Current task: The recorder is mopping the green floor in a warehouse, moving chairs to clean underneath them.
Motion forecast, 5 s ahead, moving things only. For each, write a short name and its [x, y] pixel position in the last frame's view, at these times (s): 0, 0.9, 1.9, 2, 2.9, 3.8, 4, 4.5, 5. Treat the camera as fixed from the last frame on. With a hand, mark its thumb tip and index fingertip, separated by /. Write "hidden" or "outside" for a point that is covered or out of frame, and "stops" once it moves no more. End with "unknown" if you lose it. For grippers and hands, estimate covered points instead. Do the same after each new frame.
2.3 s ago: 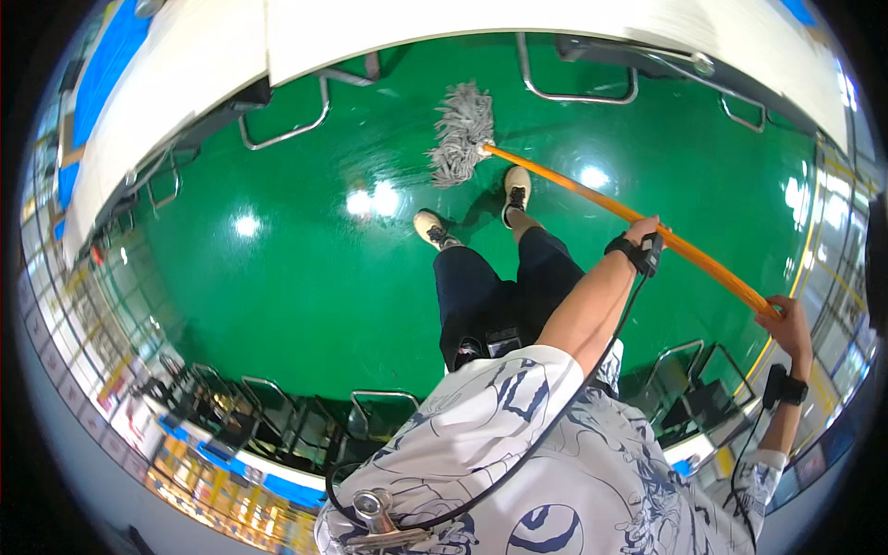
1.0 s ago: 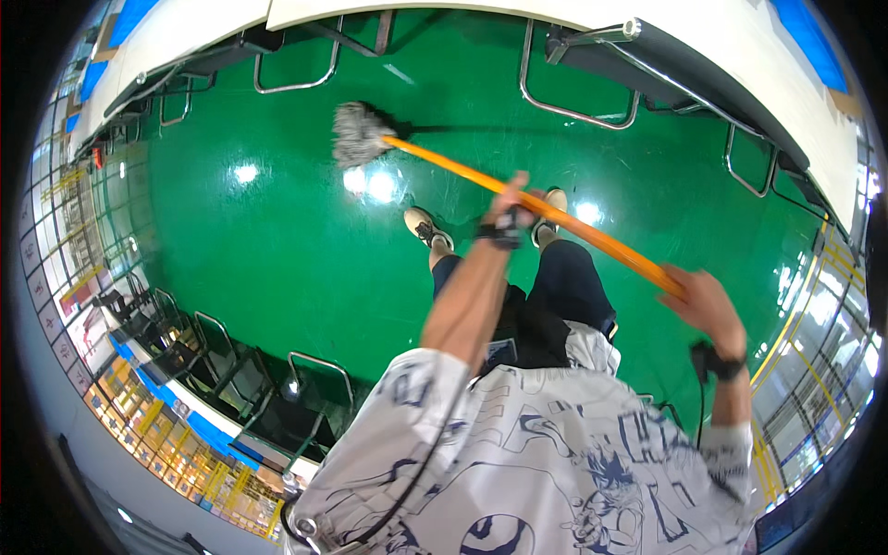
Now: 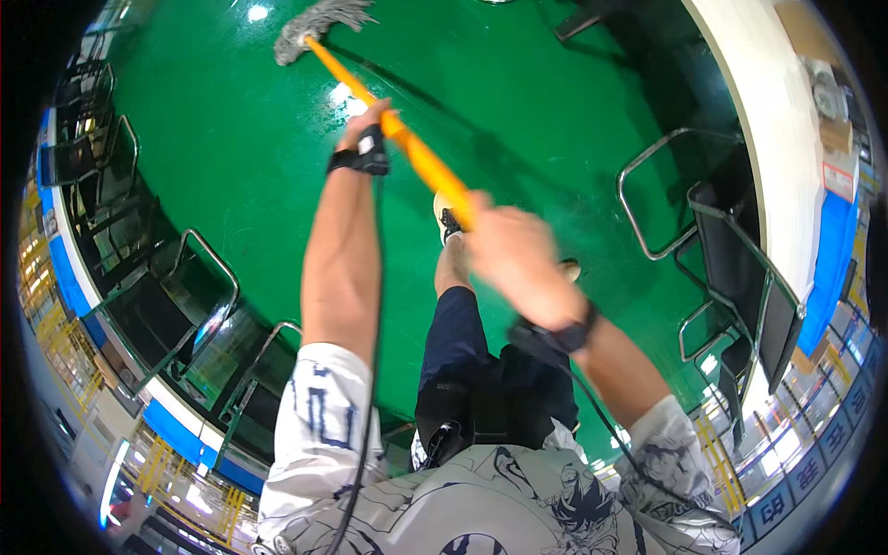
string mop with orange handle: [364, 94] [607, 324] [342, 228] [362, 232] [709, 248] outside outside outside outside
left hand: [384, 103]/[387, 114] [661, 369]/[659, 372] [366, 228]/[367, 227] [406, 240]/[406, 237] [701, 255]/[699, 264] outside outside outside [634, 35]/[636, 39]
right hand: [476, 240]/[483, 219] [711, 448]/[715, 449] [453, 333]/[449, 303] [506, 338]/[505, 316] [727, 386]/[732, 388] unknown

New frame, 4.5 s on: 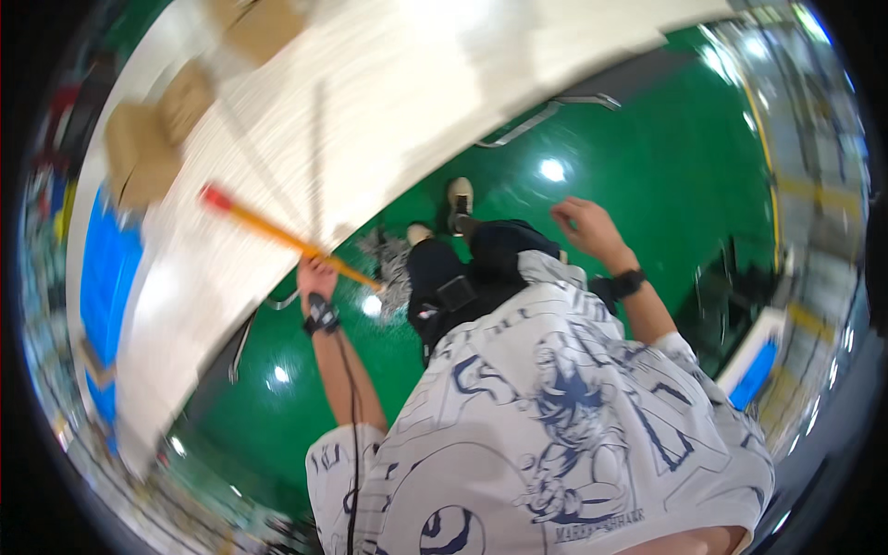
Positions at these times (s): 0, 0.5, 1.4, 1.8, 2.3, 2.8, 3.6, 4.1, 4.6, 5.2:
string mop with orange handle: [312, 253] [335, 260] [335, 260] [335, 260] [335, 260] [335, 260] [335, 260] [335, 260] [335, 260] [344, 251]
black chair with chrome frame: [583, 92] [583, 92] [586, 86] [574, 99] [577, 129] [617, 166] [670, 221] [688, 218] stops
left hand: [306, 245]/[309, 255] [359, 215]/[364, 220] [550, 86]/[543, 98] [563, 154]/[571, 158] [609, 210]/[612, 221] [630, 256]/[632, 261] [723, 243]/[711, 247] [526, 259]/[523, 261] [454, 364]/[450, 358] [456, 380]/[463, 379]
right hand: [563, 216]/[561, 212] [626, 274]/[626, 268] [662, 73]/[663, 57] [654, 66]/[652, 59] [686, 124]/[686, 115] [717, 233]/[720, 229] [732, 324]/[741, 316] [658, 270]/[656, 270] [466, 183]/[458, 165] [289, 192]/[286, 193]

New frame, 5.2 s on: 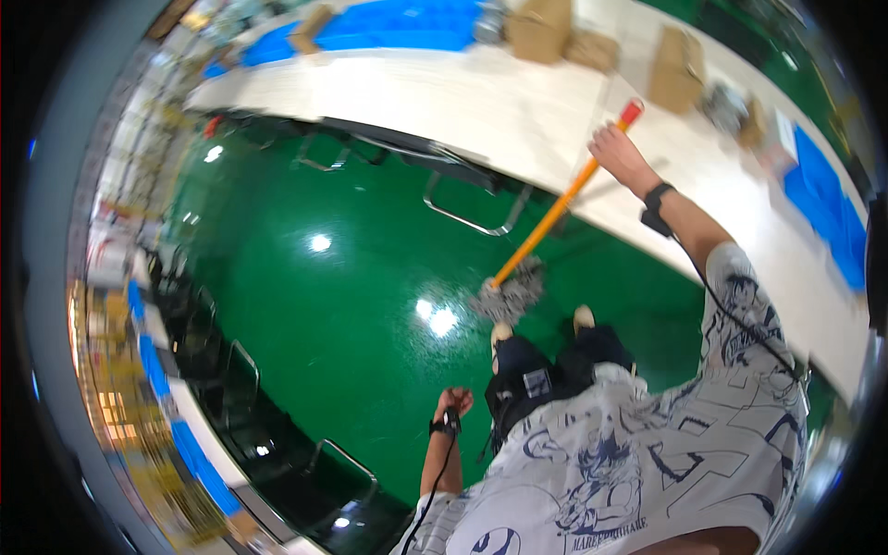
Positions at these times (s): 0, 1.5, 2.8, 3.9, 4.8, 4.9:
string mop with orange handle: [551, 218] [511, 365] [517, 379] [558, 292] [621, 227] [625, 221]
left hand: [453, 381]/[459, 386] [521, 404]/[514, 408] [530, 460]/[526, 463] [557, 332]/[551, 329] [635, 223]/[627, 227] [636, 217]/[628, 221]
right hand: [605, 148]/[603, 147] [472, 497]/[468, 511] [484, 540]/[490, 543] [556, 402]/[546, 406] [610, 282]/[610, 284] [614, 273]/[612, 277]

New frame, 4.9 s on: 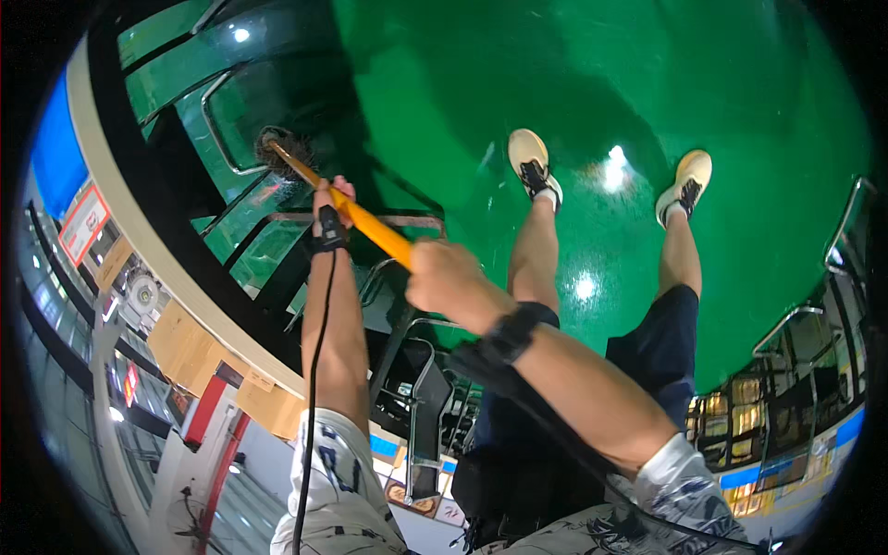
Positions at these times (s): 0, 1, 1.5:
string mop with orange handle: [337, 197] [558, 113] [298, 144]
left hand: [319, 173]/[336, 176] [618, 112]/[646, 135] [300, 119]/[308, 130]
right hand: [418, 276]/[428, 268] [824, 319]/[828, 300] [367, 213]/[370, 204]

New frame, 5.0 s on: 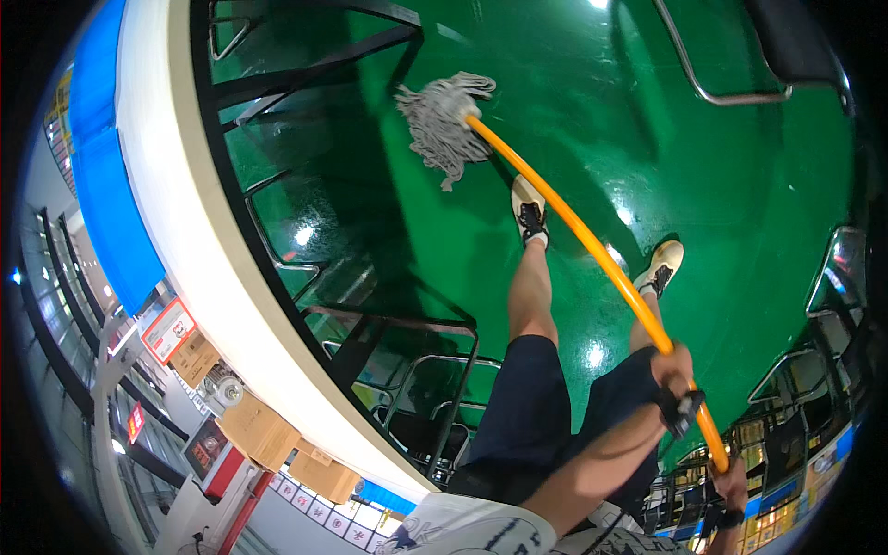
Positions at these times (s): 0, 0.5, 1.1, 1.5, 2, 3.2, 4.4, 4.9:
string mop with orange handle: [583, 233] [326, 147] [610, 221] [683, 167] [803, 273] [372, 322] [761, 320] [579, 546]
left hand: [671, 326]/[674, 339] [350, 145]/[362, 152] [666, 248]/[663, 262] [751, 223]/[751, 249] [560, 89]/[557, 109] [379, 260]/[387, 269] [801, 279]/[805, 292] [578, 366]/[581, 367]
right hand: [711, 456]/[722, 462] [436, 221]/[452, 211] [749, 401]/[760, 397] [776, 444]/[785, 446] [657, 374]/[676, 370] [548, 388]/[556, 374] unknown

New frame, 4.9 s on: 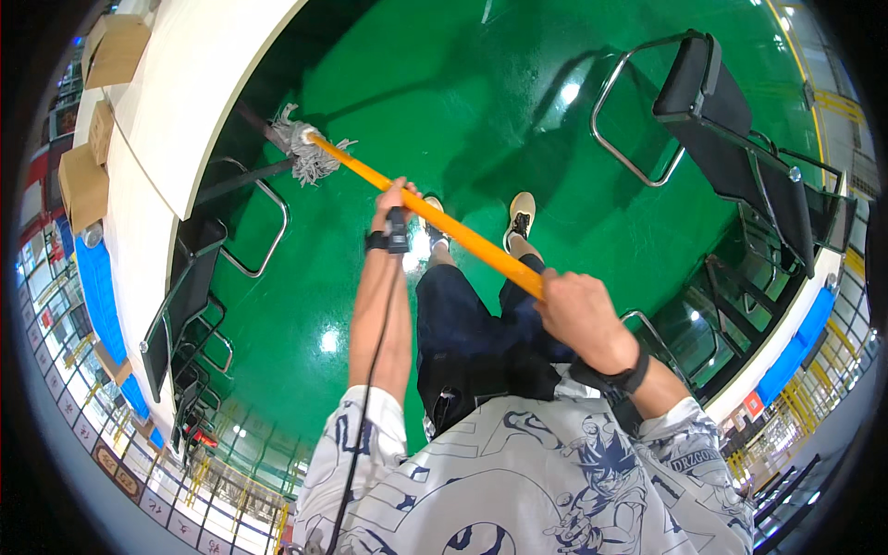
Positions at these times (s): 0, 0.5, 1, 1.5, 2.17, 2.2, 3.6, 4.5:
string mop with orange handle: [388, 186] [620, 216] [532, 112] [166, 282] [194, 250] [195, 246] [223, 240] [223, 240]
black chair with chrome frame: [710, 125] [710, 125] [710, 125] [710, 125] [710, 125] [710, 125] [696, 129] [669, 118]
left hand: [402, 173]/[403, 178] [653, 262]/[651, 258] [573, 106]/[578, 115] [298, 193]/[304, 187] [225, 234]/[230, 234] [224, 229]/[229, 231] [755, 125]/[731, 123] [685, 117]/[669, 133]
right hand: [542, 293]/[556, 280] [730, 384]/[740, 383] [787, 202]/[788, 189] [172, 132]/[164, 140] [615, 176]/[615, 148] [646, 199]/[650, 177] [792, 252]/[791, 257] [751, 270]/[739, 273]

